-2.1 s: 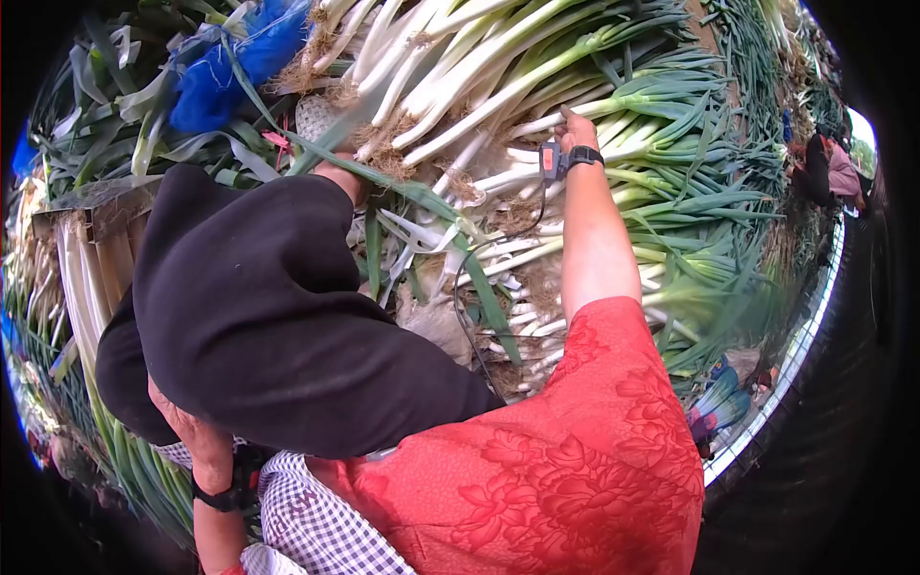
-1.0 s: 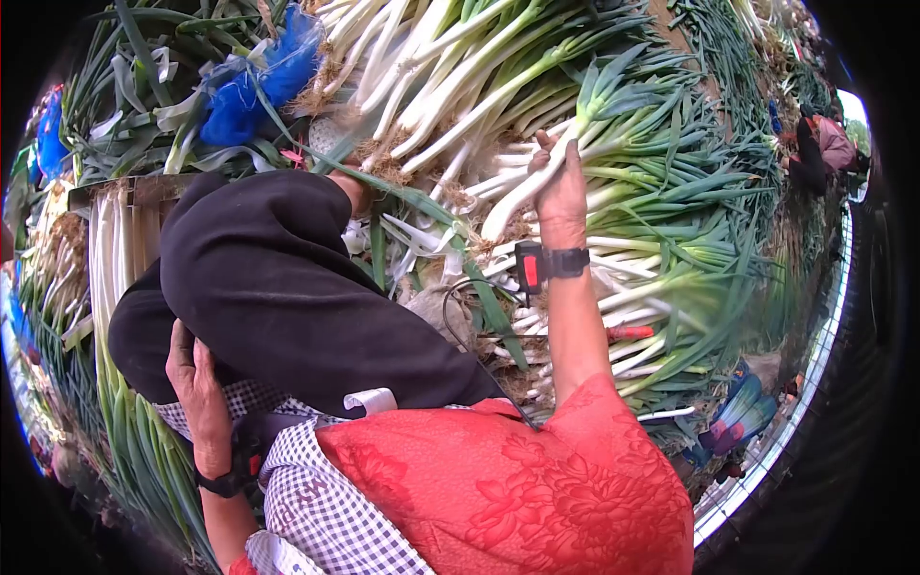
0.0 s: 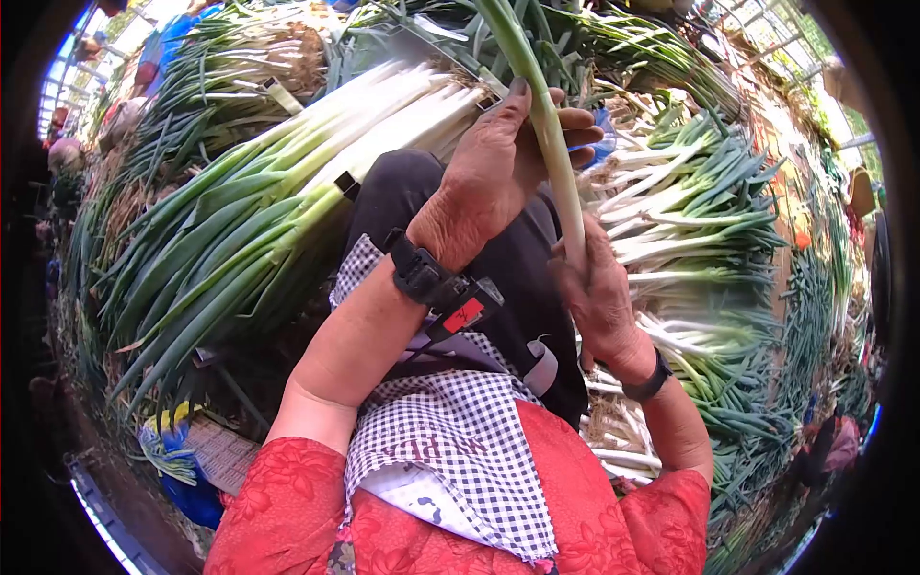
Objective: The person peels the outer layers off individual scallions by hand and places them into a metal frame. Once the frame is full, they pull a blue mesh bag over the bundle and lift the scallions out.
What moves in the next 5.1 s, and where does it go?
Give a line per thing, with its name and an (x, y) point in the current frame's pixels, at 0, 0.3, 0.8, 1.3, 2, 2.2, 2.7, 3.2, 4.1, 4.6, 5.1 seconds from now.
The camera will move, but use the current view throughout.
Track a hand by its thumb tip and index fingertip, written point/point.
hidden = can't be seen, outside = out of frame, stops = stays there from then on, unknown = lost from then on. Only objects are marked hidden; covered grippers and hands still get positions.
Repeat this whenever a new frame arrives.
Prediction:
peeled white scallion: (538, 98) (446, 95) (118, 239) (257, 130) (270, 136) (278, 135) (244, 150) (250, 145) stops
left hand: (514, 77)/(567, 97) (446, 81)/(470, 75) (53, 284)/(55, 232) (211, 146)/(216, 139) (261, 169)/(260, 153) (266, 158)/(253, 155) (194, 178)/(183, 176) (141, 265)/(148, 281) (274, 169)/(275, 136) (278, 171)/(286, 137) (286, 200)/(309, 168)
right hand: (560, 267)/(573, 215) (521, 294)/(522, 268) (296, 146)/(267, 138) (386, 66)/(372, 68) (397, 70)/(397, 73) (387, 72)/(391, 72) (364, 103)/(349, 96) (368, 102)/(357, 94) (385, 92)/(375, 78) (397, 89)/(383, 76) (598, 137)/(590, 132)

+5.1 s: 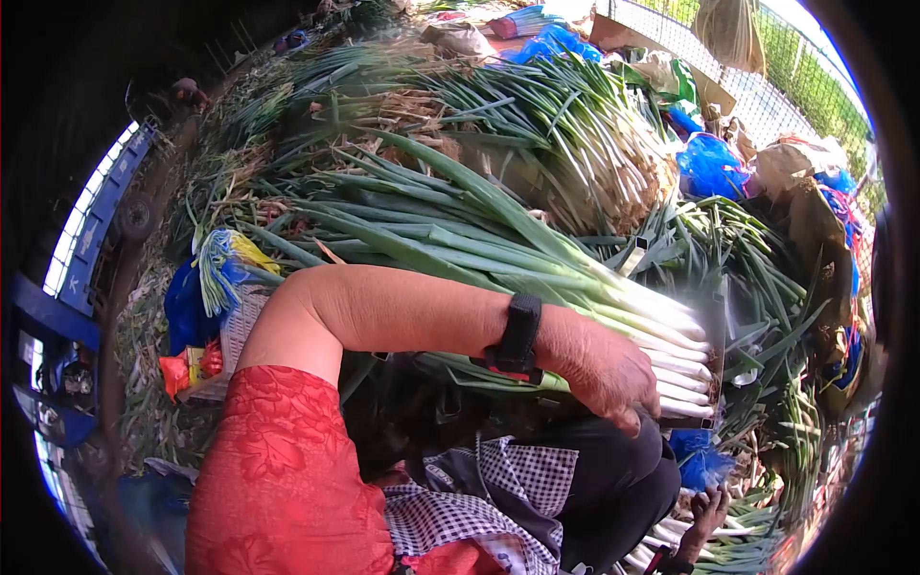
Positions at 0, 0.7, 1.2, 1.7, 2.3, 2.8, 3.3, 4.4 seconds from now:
left hand: (627, 436)/(643, 416) outside outside (634, 573)/outside (643, 571)/(639, 573) (644, 565)/(640, 565) (643, 560)/(639, 559) (644, 566)/(641, 568)
right hand: (717, 492)/(718, 483) outside outside outside outside outside outside outside

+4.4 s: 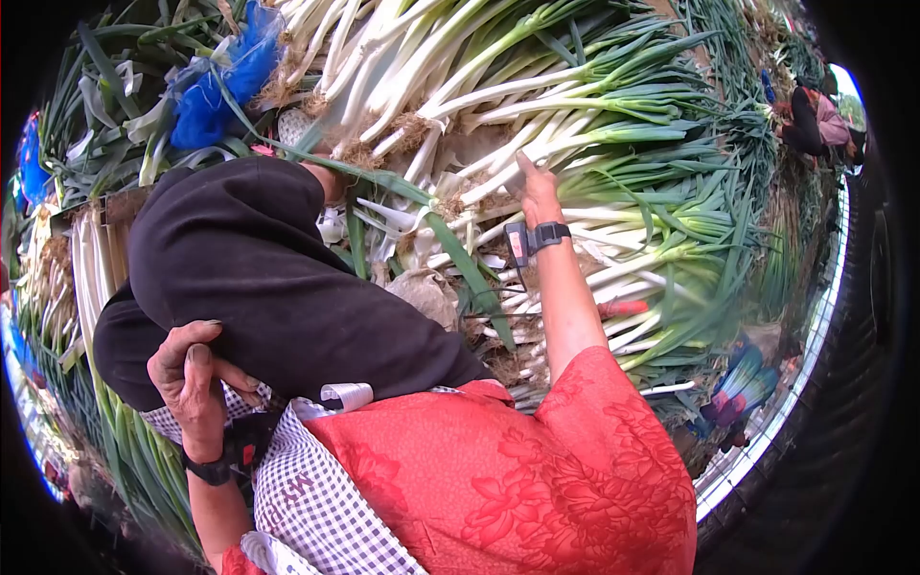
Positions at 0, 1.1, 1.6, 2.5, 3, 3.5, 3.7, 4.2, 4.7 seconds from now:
thick scallion with roots: hidden (561, 198) (561, 198) (561, 198) (557, 193) (623, 160) (638, 102) (562, 84) (562, 84)
long loose green leaf: (430, 207) (430, 207) (430, 207) (430, 207) (430, 207) (430, 207) (430, 207) (464, 211) (431, 239)
long thin scallion: hidden hidden hidden hidden (573, 222) (573, 222) (573, 222) (573, 222) (557, 194)
right hand: (518, 151)/(519, 152) (560, 119)/(548, 127) (583, 206)/(583, 205) (586, 195)/(577, 203) (537, 188)/(539, 189) (613, 140)/(607, 141) (632, 80)/(624, 82) (471, 226)/(472, 214) (573, 172)/(565, 177)

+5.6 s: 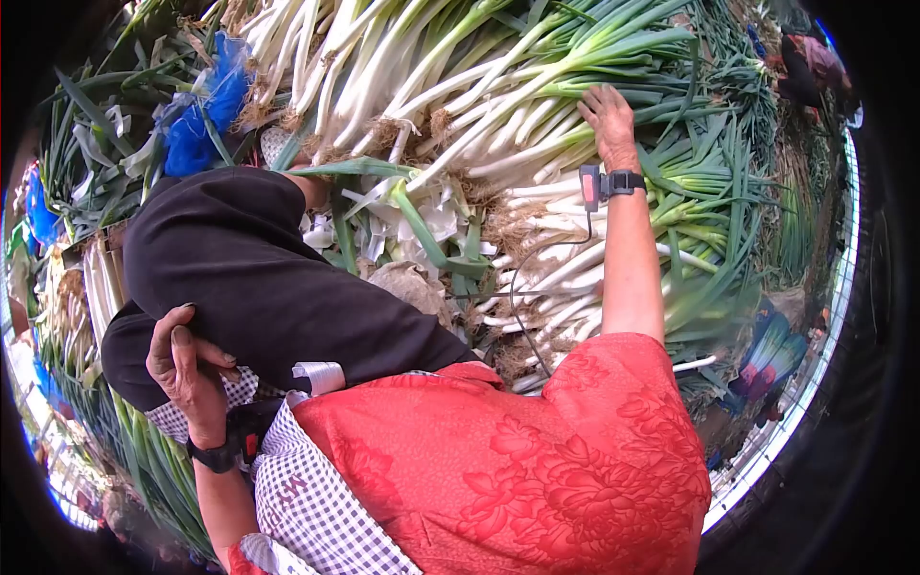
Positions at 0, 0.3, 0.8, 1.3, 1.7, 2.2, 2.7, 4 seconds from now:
scallion with dark leaves: (561, 144) (554, 147) (547, 92) (541, 70) (451, 32) (434, 54) stops
slender scallion with roots: hidden hidden hidden hidden (548, 90) (541, 107) (518, 75) (511, 78)
left hand: (175, 327)/(187, 303) (172, 331)/(184, 311) (178, 338)/(191, 323) (189, 334)/(201, 341) (185, 348)/(191, 341) (185, 330)/(196, 319) (185, 341)/(191, 328) (183, 325)/(199, 315)
right hand: (603, 86)/(598, 85) (557, 136)/(558, 143) (582, 85)/(575, 89) (563, 46)/(567, 49) (438, 0)/outside (525, 111)/(529, 122) (515, 86)/(523, 88) (518, 128)/(513, 127)

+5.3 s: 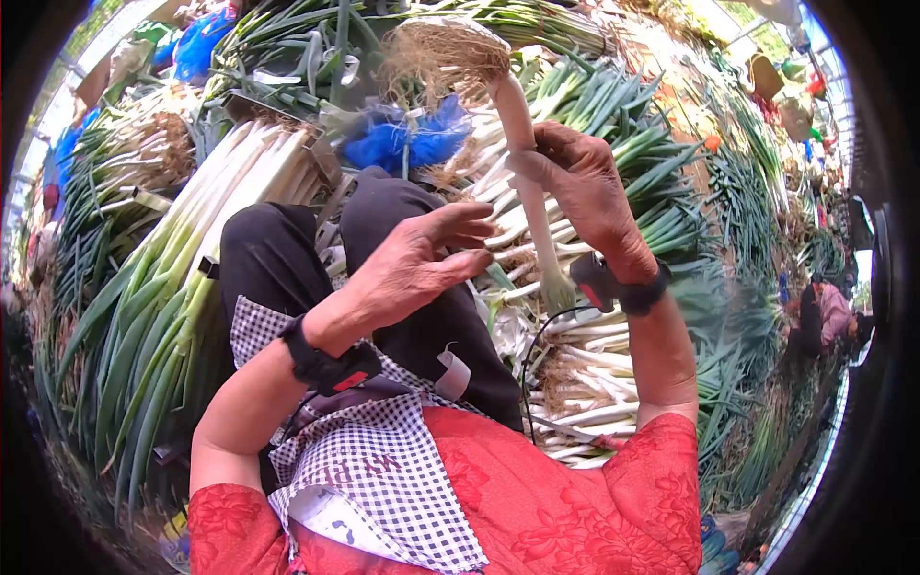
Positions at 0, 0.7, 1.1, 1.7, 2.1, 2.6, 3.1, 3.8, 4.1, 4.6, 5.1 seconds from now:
large scallion with bushy roots: (532, 194) (438, 228) (406, 225) (459, 333) (525, 339) (517, 321) (505, 312) (507, 314) (505, 313) (463, 300) (474, 288)
left hand: (486, 250)/(495, 215) (425, 214)/(451, 221) (370, 173)/(399, 170) (291, 147)/(297, 154) (413, 291)/(413, 275) (411, 338)/(414, 316) (414, 331)/(412, 309) (412, 333)/(406, 319) (407, 326)/(402, 316) (379, 333)/(391, 311) (377, 322)/(388, 307)
right hand: (512, 159)/(509, 154) (389, 96)/(407, 132) (444, 219)/(431, 219) (546, 417)/(547, 393) (641, 347)/(635, 329) (632, 307)/(618, 291) (624, 299)/(611, 279) (622, 303)/(608, 285) (622, 308)/(609, 286) (575, 289)/(577, 272) (616, 200)/(601, 208)

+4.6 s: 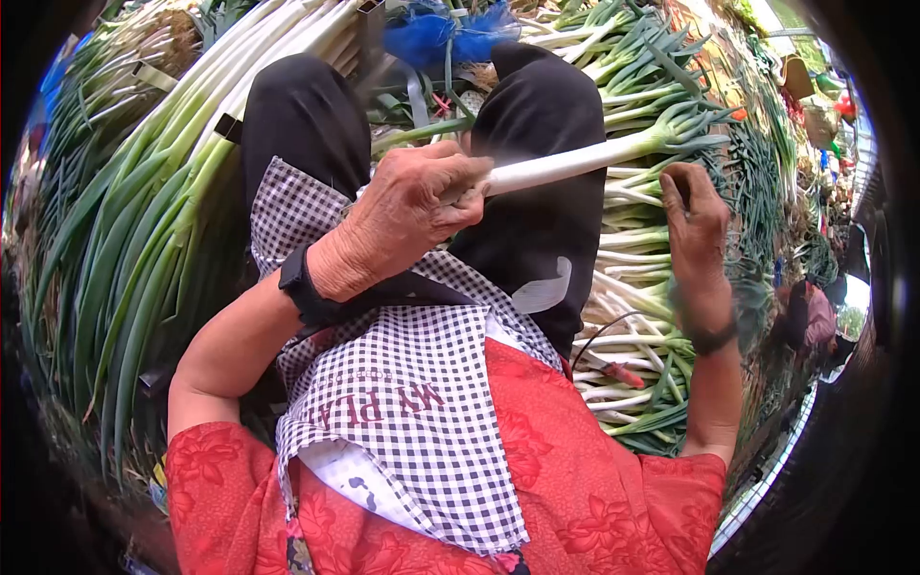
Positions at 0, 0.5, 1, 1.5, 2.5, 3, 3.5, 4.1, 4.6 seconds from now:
large scallion with bushy roots: (578, 162) (578, 157) (598, 153) (601, 147) (610, 165) (618, 165) (632, 159) (632, 158) (640, 169)
left hand: (467, 191)/(484, 167) (467, 177)/(481, 162) (440, 117)/(465, 124) (478, 150)/(484, 147) (483, 175)/(483, 174) (392, 93)/(421, 118) (486, 177)/(495, 151) (464, 168)/(486, 152) (472, 176)/(487, 166)
right hand: (663, 184)/(665, 169) (706, 113)/(693, 117) unknown

